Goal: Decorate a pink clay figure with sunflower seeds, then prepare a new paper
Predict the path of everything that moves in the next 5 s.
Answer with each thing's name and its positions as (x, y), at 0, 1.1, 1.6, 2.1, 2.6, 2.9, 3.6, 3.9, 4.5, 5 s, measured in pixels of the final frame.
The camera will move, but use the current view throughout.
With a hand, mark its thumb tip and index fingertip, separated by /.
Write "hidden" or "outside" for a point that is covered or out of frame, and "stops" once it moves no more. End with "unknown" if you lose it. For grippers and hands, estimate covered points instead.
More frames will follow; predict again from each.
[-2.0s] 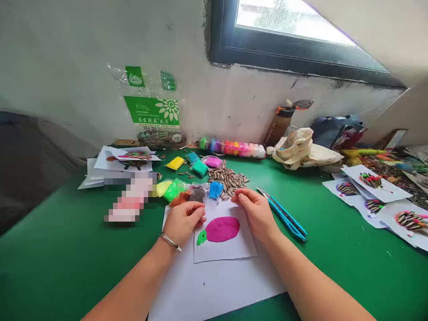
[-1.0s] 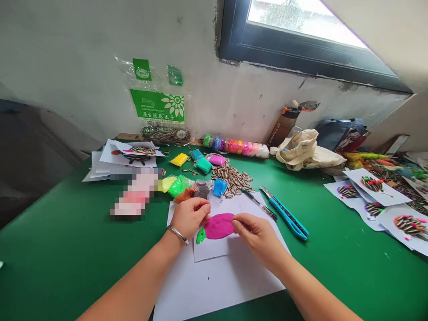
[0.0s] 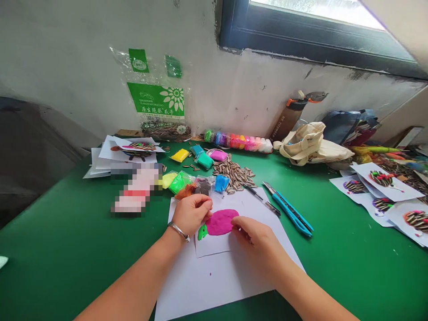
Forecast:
left hand: (215, 202)/(213, 203) (216, 203)/(214, 204) (216, 202)/(214, 204) (215, 203)/(214, 203) (215, 203)/(214, 204) (215, 203)/(214, 204) (221, 201)/(220, 206) (221, 206)/(226, 205) (222, 201)/(226, 208) (225, 208)/(225, 217)
right hand: (237, 229)/(230, 233) (232, 233)/(228, 239) (237, 233)/(228, 236) (240, 242)/(231, 244) (241, 243)/(230, 244) (240, 239)/(229, 238) (232, 217)/(225, 227) (219, 209)/(211, 209) (224, 207)/(217, 209) (222, 213)/(215, 210)

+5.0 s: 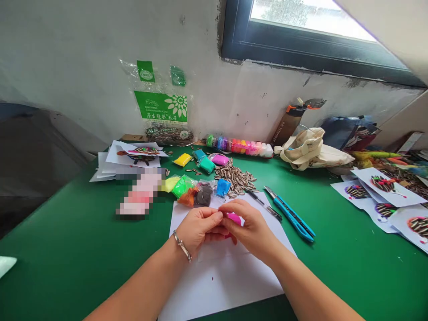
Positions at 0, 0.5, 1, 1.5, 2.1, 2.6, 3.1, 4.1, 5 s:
small orange clay piece: (223, 209) (225, 209) hidden hidden (221, 241) (220, 245) stops
left hand: (227, 212)/(227, 221) (225, 205)/(226, 213) (216, 203)/(217, 207) (216, 206)/(218, 213) (216, 206)/(219, 214) (216, 206)/(218, 213) (216, 207)/(218, 216) (217, 207)/(219, 212) (217, 208)/(219, 212)
right hand: (225, 217)/(218, 213) (232, 209)/(224, 211) (229, 219)/(221, 222) (226, 238)/(220, 243) (236, 248)/(222, 239) (233, 255)/(220, 245) (228, 253)/(218, 242) (241, 255)/(231, 241) (240, 252)/(230, 239)

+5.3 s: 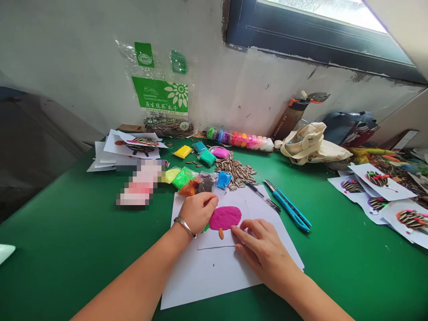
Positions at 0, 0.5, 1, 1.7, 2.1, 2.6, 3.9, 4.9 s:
right hand: (243, 243)/(232, 230) (246, 247)/(232, 230) (245, 247)/(233, 230) (244, 247)/(231, 232) (227, 258)/(219, 236) (228, 257)/(220, 233) (238, 257)/(227, 232) (240, 247)/(232, 229)

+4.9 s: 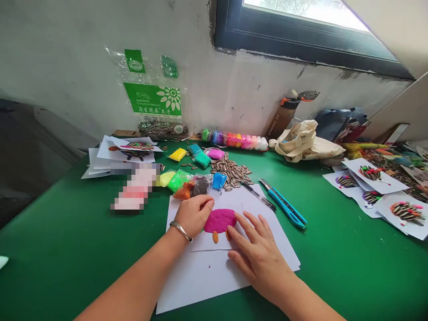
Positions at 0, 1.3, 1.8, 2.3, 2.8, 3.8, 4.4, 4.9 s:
right hand: (236, 248)/(228, 229) (235, 251)/(225, 233) (222, 257)/(213, 236) (228, 246)/(225, 218) (220, 238)/(216, 213) (239, 242)/(232, 217) (231, 238)/(224, 214) (225, 240)/(219, 214)

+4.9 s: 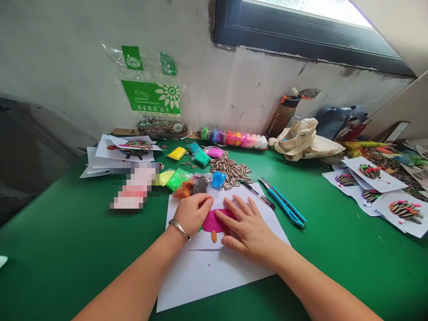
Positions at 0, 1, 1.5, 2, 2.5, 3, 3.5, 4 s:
left hand: (212, 199)/(215, 201) (212, 201)/(216, 203) (217, 254)/(225, 228) (223, 266)/(228, 233) (223, 263)/(228, 231) (224, 264)/(228, 230) (221, 255)/(222, 223) (222, 256)/(221, 223)
right hand: (224, 239)/(218, 213) (242, 250)/(230, 240) (240, 255)/(228, 240) (240, 258)/(228, 236) (238, 255)/(228, 235) (237, 256)/(226, 235) (227, 261)/(219, 237) (227, 258)/(220, 233)

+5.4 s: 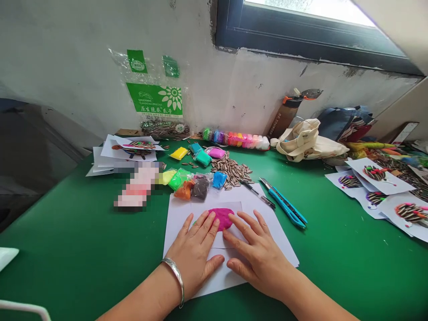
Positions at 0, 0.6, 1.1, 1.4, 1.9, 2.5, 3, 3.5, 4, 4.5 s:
left hand: (222, 256)/(220, 223) (222, 256)/(221, 222) (209, 238)/(213, 215) (205, 237)/(210, 217) (207, 240)/(210, 219) (207, 241)/(210, 219) (207, 241)/(210, 219) (207, 240)/(212, 215) (206, 245)/(212, 237) (208, 246)/(213, 236)
right hand: (233, 260)/(223, 235) (237, 258)/(227, 232) (234, 259)/(226, 232) (220, 265)/(212, 234) (219, 269)/(210, 241) (217, 262)/(209, 231) (218, 260)/(209, 230) (228, 247)/(222, 230) (222, 257)/(214, 234) (222, 258)/(214, 235)

